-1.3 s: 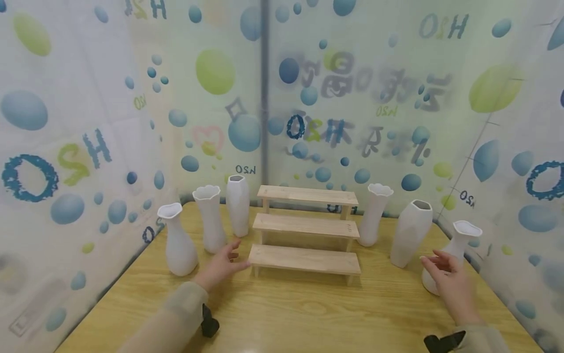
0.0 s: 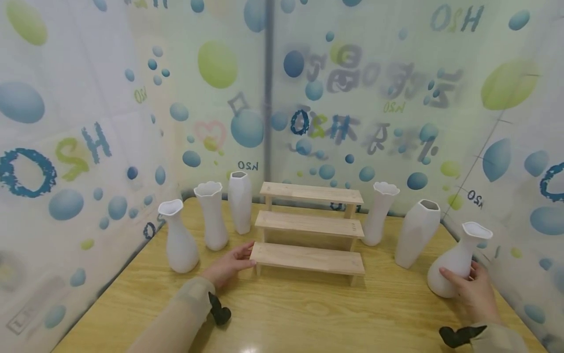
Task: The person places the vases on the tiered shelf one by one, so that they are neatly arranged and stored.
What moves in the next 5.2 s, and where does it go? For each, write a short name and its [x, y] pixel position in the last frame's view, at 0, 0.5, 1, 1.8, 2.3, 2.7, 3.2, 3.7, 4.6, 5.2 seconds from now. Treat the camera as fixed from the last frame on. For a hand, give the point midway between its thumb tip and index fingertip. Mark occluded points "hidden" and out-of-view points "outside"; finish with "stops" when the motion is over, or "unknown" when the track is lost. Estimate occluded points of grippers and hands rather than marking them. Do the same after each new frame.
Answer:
white bulbous narrow-necked vase: [454, 264] [456, 264] [453, 261] [428, 246] [405, 239] [387, 236] [372, 234] [357, 233] [339, 233] [333, 233]
right hand: [452, 261] [455, 261] [448, 258] [421, 248] [399, 239] [382, 235] [366, 234] [352, 232] [335, 234] [328, 234]

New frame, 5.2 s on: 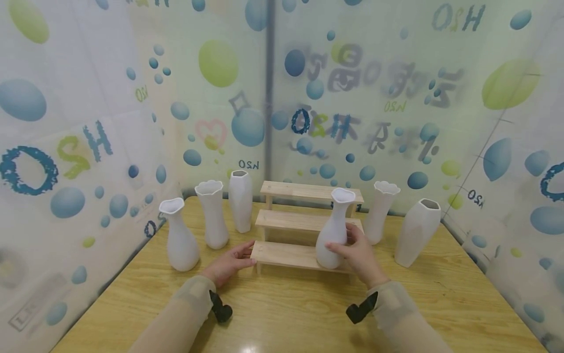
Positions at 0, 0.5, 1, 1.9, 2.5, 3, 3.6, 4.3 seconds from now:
left hand: [251, 251] [251, 250] [251, 251] [251, 251] [251, 250] [251, 250] [238, 245] [177, 229]
right hand: [328, 233] [326, 232] [326, 232] [346, 236] [357, 251] [354, 258] stops

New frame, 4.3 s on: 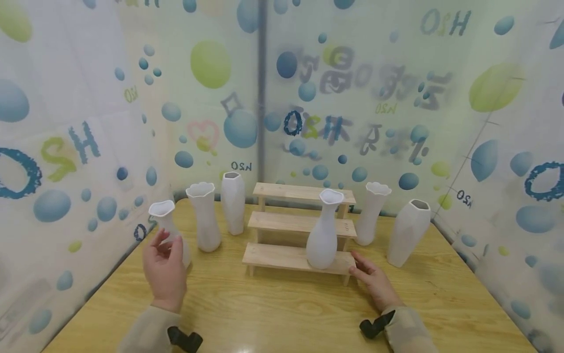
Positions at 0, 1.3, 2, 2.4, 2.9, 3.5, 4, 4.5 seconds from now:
white bulbous narrow-necked vase: [171, 233] [171, 239] [174, 239] [183, 239] [199, 235] [219, 231] [237, 229] [252, 230]
left hand: [167, 232] [167, 246] [172, 246] [179, 246] [195, 243] [217, 238] [234, 237] [249, 238]

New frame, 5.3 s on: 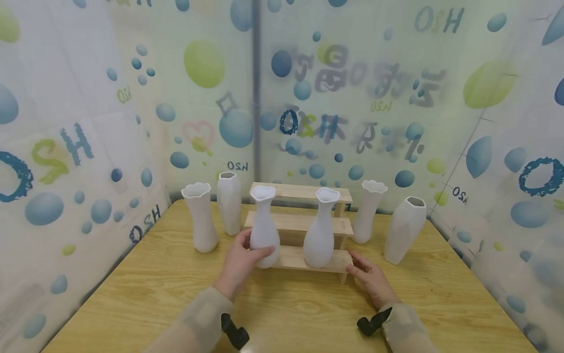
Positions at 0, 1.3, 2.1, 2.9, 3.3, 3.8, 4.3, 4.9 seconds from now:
white bulbous narrow-necked vase: [264, 231] [281, 228] stops
left hand: [261, 237] [278, 234] [279, 235] [221, 235] [191, 228] [191, 225] [196, 222] [199, 222]

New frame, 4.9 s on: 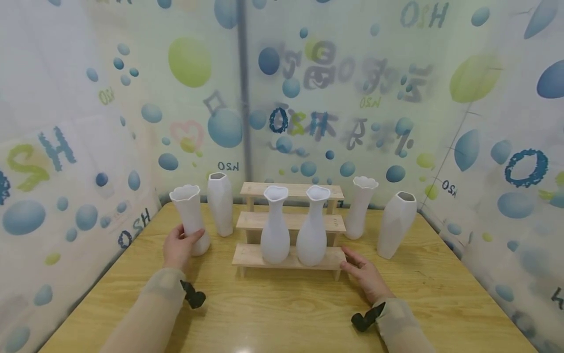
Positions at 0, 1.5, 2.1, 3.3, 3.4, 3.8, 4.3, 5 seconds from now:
white vase with wide scalloped rim: [192, 219] [202, 218] [219, 208] [252, 186] [254, 185] [262, 182] [267, 181] [268, 182]
left hand: [190, 225] [202, 225] [217, 216] [253, 195] [255, 194] [260, 193] stops

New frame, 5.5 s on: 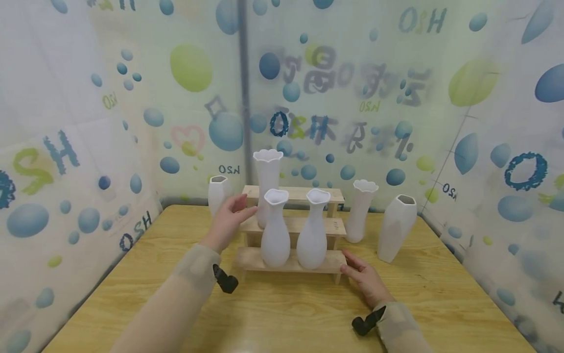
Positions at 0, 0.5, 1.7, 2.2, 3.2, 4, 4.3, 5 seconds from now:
left hand: [247, 201] [234, 228] [236, 255] stops
right hand: [338, 257] [337, 257] [337, 257] [346, 254] [403, 228] [392, 226] [395, 227] [398, 222]

